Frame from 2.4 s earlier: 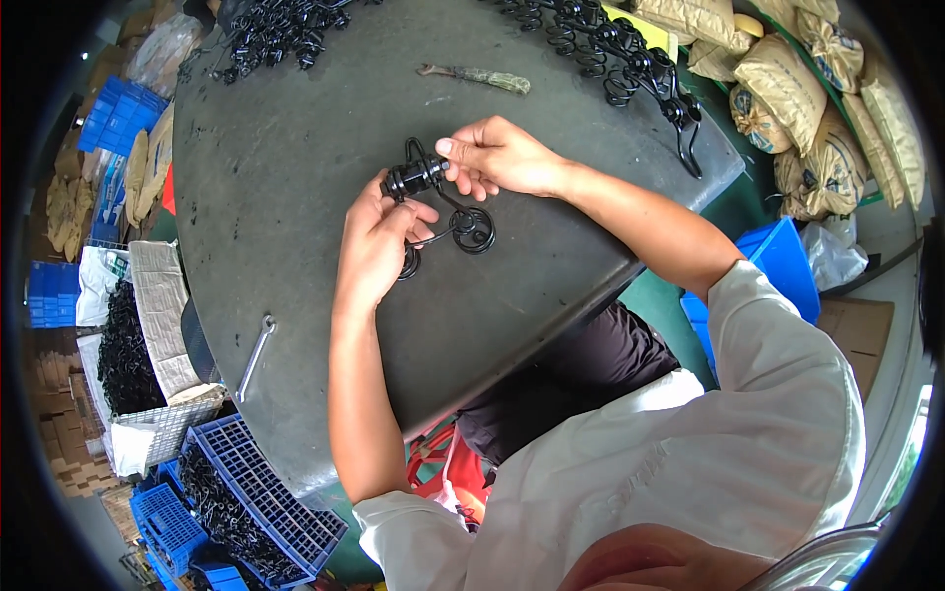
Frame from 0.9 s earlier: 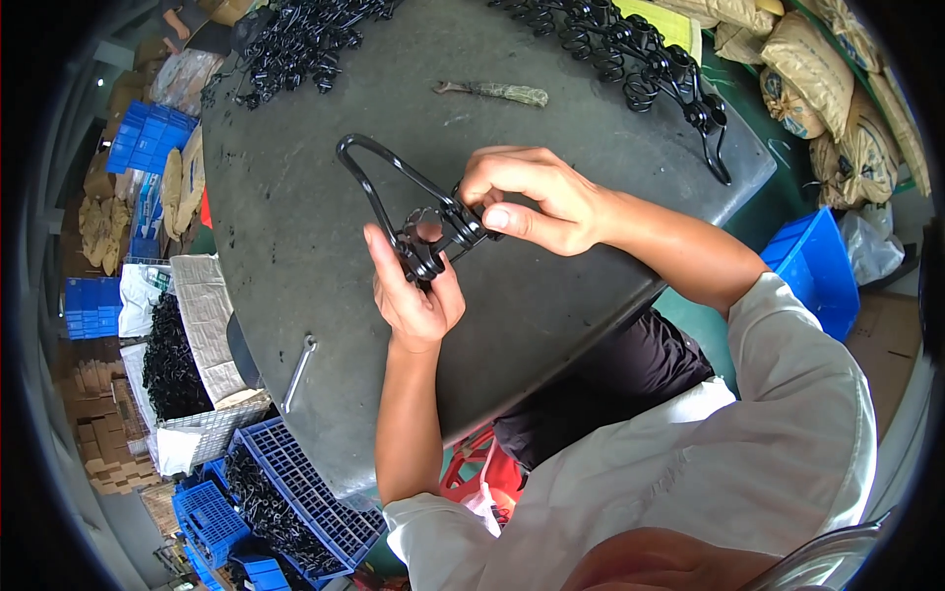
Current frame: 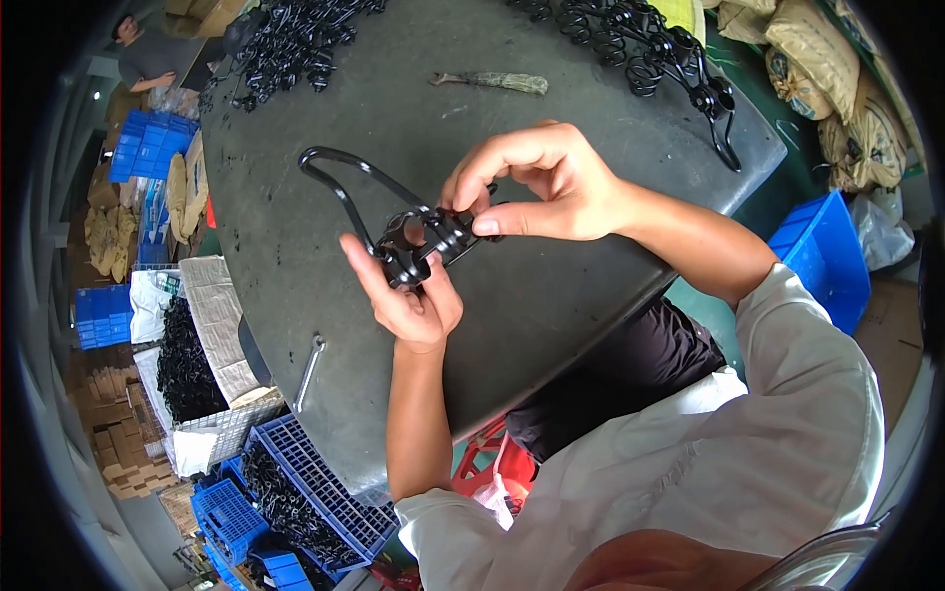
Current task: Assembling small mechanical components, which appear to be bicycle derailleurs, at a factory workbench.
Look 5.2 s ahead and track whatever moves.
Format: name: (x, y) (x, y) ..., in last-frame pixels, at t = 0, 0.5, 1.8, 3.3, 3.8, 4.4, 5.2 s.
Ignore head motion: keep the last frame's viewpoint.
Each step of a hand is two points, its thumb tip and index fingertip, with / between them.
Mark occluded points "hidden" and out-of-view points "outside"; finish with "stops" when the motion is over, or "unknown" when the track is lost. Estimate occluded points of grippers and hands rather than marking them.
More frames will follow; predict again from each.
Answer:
black wire saddle frame with coil springs: (376, 211) (402, 192) (489, 226) (470, 207) (431, 199) (474, 214) (481, 213)
black metal clamp with bolt: (424, 245) (445, 235) (459, 190) (448, 185) (452, 220) (446, 192) (465, 190)
left hand: (427, 257)/(337, 236) (431, 245)/(358, 228) (436, 215)/(465, 192) (474, 212)/(466, 188) (461, 235)/(430, 196) (467, 221)/(459, 188) (481, 221)/(471, 186)
right hand: (485, 234)/(462, 208) (475, 197)/(484, 204) (466, 145)/(521, 179) (475, 166)/(490, 172) (479, 199)/(491, 195) (461, 162)/(465, 184) (462, 151)/(461, 173)

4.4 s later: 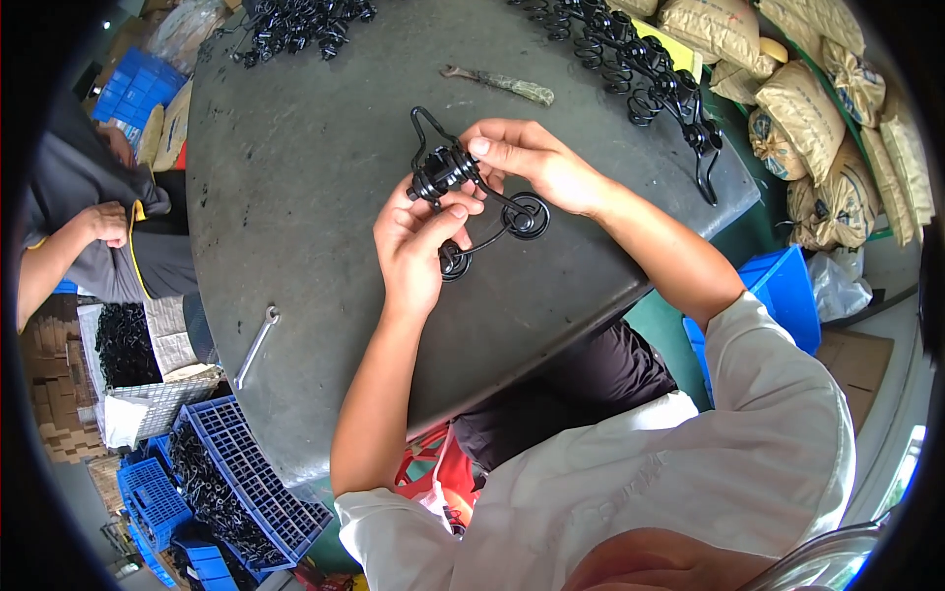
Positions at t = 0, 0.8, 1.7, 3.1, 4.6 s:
left hand: (457, 206)/(455, 173) (470, 208)/(466, 173) (412, 169)/(449, 178) (403, 172)/(440, 175) (401, 172)/(440, 183)
right hand: (469, 144)/(463, 169) (468, 136)/(459, 159) (464, 142)/(484, 168) (470, 158)/(470, 149) (454, 183)/(443, 162)

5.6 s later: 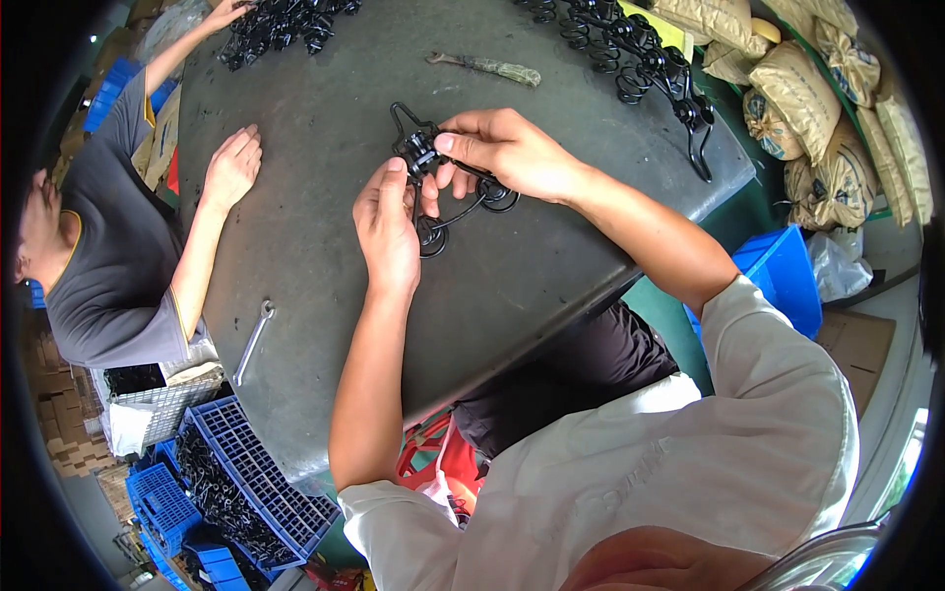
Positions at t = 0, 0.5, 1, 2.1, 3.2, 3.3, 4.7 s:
black wire saddle frame with coil springs: (440, 183) (434, 190) (430, 184) (438, 188) (445, 196) (444, 196) (453, 213)
black metal clamp with bolt: (421, 151) (423, 163) (418, 161) (417, 156) (424, 161) (424, 162) (443, 196)
left hand: (393, 158)/(427, 165) (397, 168)/(423, 174) (416, 163)/(426, 173) (409, 158)/(423, 168) (422, 161)/(434, 174) (420, 162)/(433, 176) (440, 168)/(443, 191)
right hand: (439, 142)/(432, 157) (450, 162)/(449, 152) (449, 159)/(448, 143) (449, 154)/(454, 150) (451, 180)/(445, 152) (450, 181)/(446, 153) (473, 182)/(468, 175)

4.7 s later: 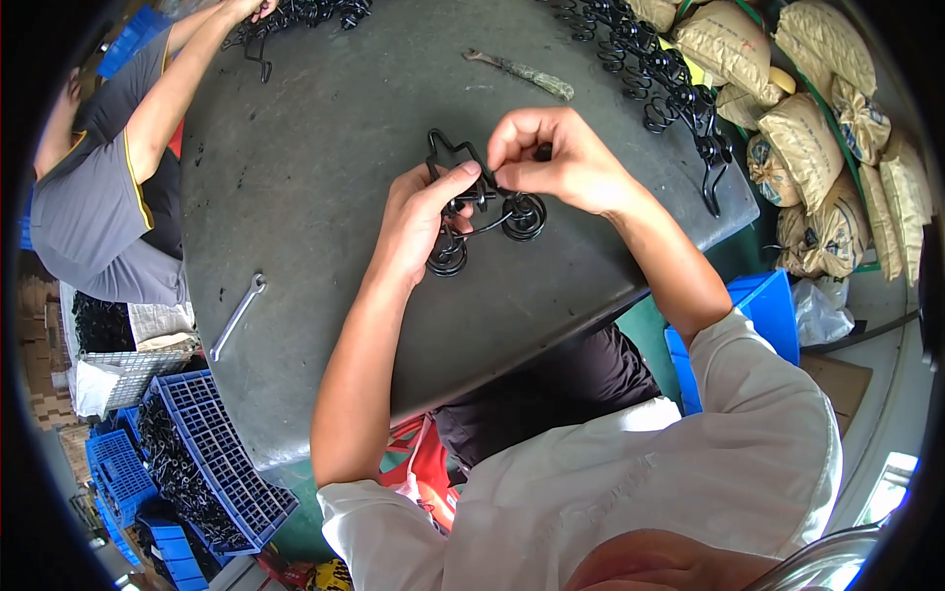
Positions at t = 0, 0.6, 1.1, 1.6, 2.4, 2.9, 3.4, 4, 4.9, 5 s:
black metal clamp with bolt: (468, 188) (460, 180) (458, 182) (451, 180) stops
left hand: (469, 160)/(465, 184) (448, 147)/(465, 181) (421, 140)/(459, 177) (432, 135)/(459, 170) (431, 138)/(460, 165) (444, 145)/(463, 167) (443, 149)/(461, 170) (450, 148)/(470, 167) (434, 139)/(472, 154) (433, 140)/(471, 158)
right hand: (502, 178)/(498, 170) (485, 187)/(487, 162) (473, 216)/(463, 165) (467, 199)/(491, 183) (469, 207)/(456, 160) (468, 206)/(485, 179) (475, 179)/(477, 175) (475, 179)/(477, 173) (474, 194)/(482, 173) (474, 198)/(485, 175)

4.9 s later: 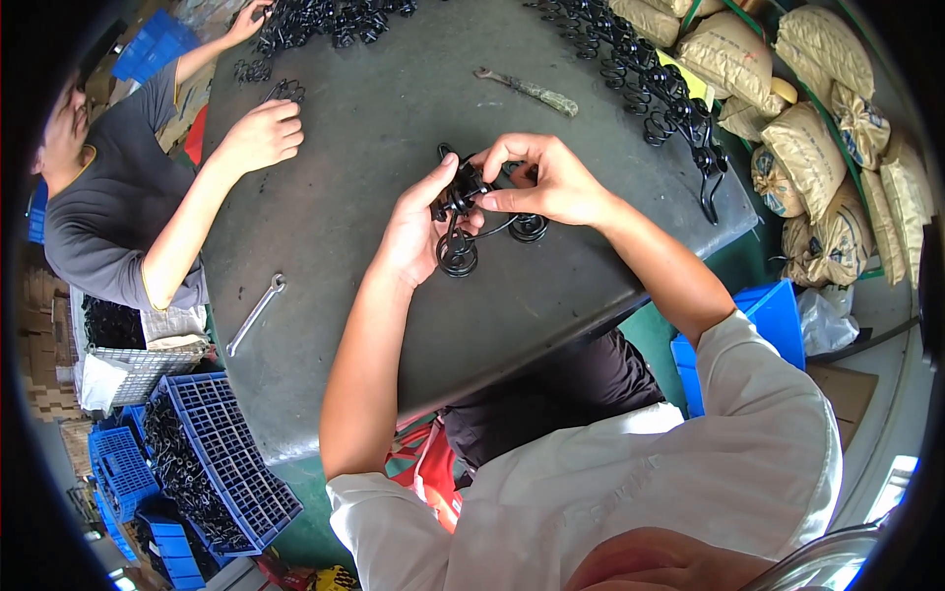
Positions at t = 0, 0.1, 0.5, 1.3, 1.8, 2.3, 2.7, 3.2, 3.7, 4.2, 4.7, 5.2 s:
black metal clamp with bolt: (461, 191) (463, 190) (466, 195) (462, 186) (459, 188) (457, 186) (457, 188) (457, 177) (468, 139) (459, 143) (444, 143) (456, 137)
left hand: (449, 153)/(484, 168) (448, 154)/(483, 171) (446, 151)/(474, 168) (438, 149)/(468, 177) (431, 145)/(469, 177) (422, 142)/(474, 175) (430, 180)/(433, 210) (433, 176)/(435, 187) (440, 158)/(439, 137) (484, 174)/(455, 121) (444, 164)/(470, 145) (434, 150)/(462, 139)
right hand: (486, 204)/(493, 185) (485, 208)/(496, 187) (478, 228)/(456, 166) (486, 206)/(457, 160) (475, 207)/(460, 164) (475, 197)/(465, 160) (478, 203)/(465, 162) (476, 190)/(461, 147) (479, 169)/(480, 120) (473, 178)/(491, 161) (468, 187)/(466, 160) (493, 139)/(486, 126)

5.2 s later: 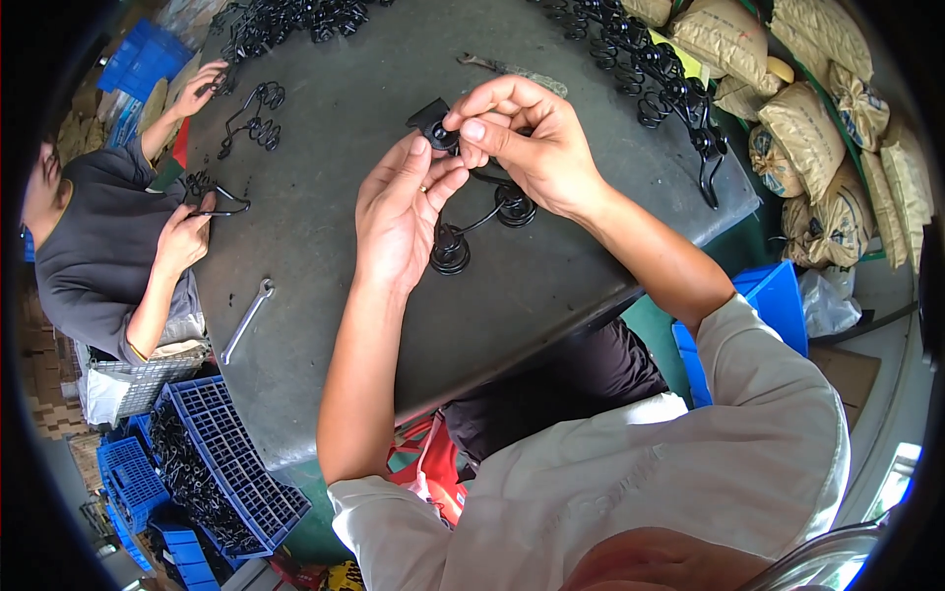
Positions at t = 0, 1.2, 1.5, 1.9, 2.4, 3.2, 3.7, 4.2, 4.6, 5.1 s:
black metal clamp with bolt: (436, 127) (362, 137) (357, 136) (360, 136) (374, 136) (424, 145) stops
round black clamp washer: hidden (501, 154) (501, 154) (501, 154) (495, 151) (455, 149) (452, 151) (453, 152) (463, 138) (445, 150)
left hand: (414, 141)/(443, 128) (366, 150)/(372, 134) (361, 149)/(366, 136) (366, 150)/(371, 138) (375, 151)/(377, 140) (416, 161)/(406, 152) (416, 161)/(406, 151) (420, 161)/(407, 150) (420, 158)/(406, 148) (423, 162)/(415, 152)
right hand: (475, 126)/(466, 113) (530, 129)/(524, 123) (532, 150)/(524, 137) (535, 151)/(527, 133) (505, 159)/(497, 144) (473, 146)/(455, 142) (466, 150)/(456, 142) (468, 149)/(460, 144) (473, 160)/(482, 149) (453, 182)/(459, 159)

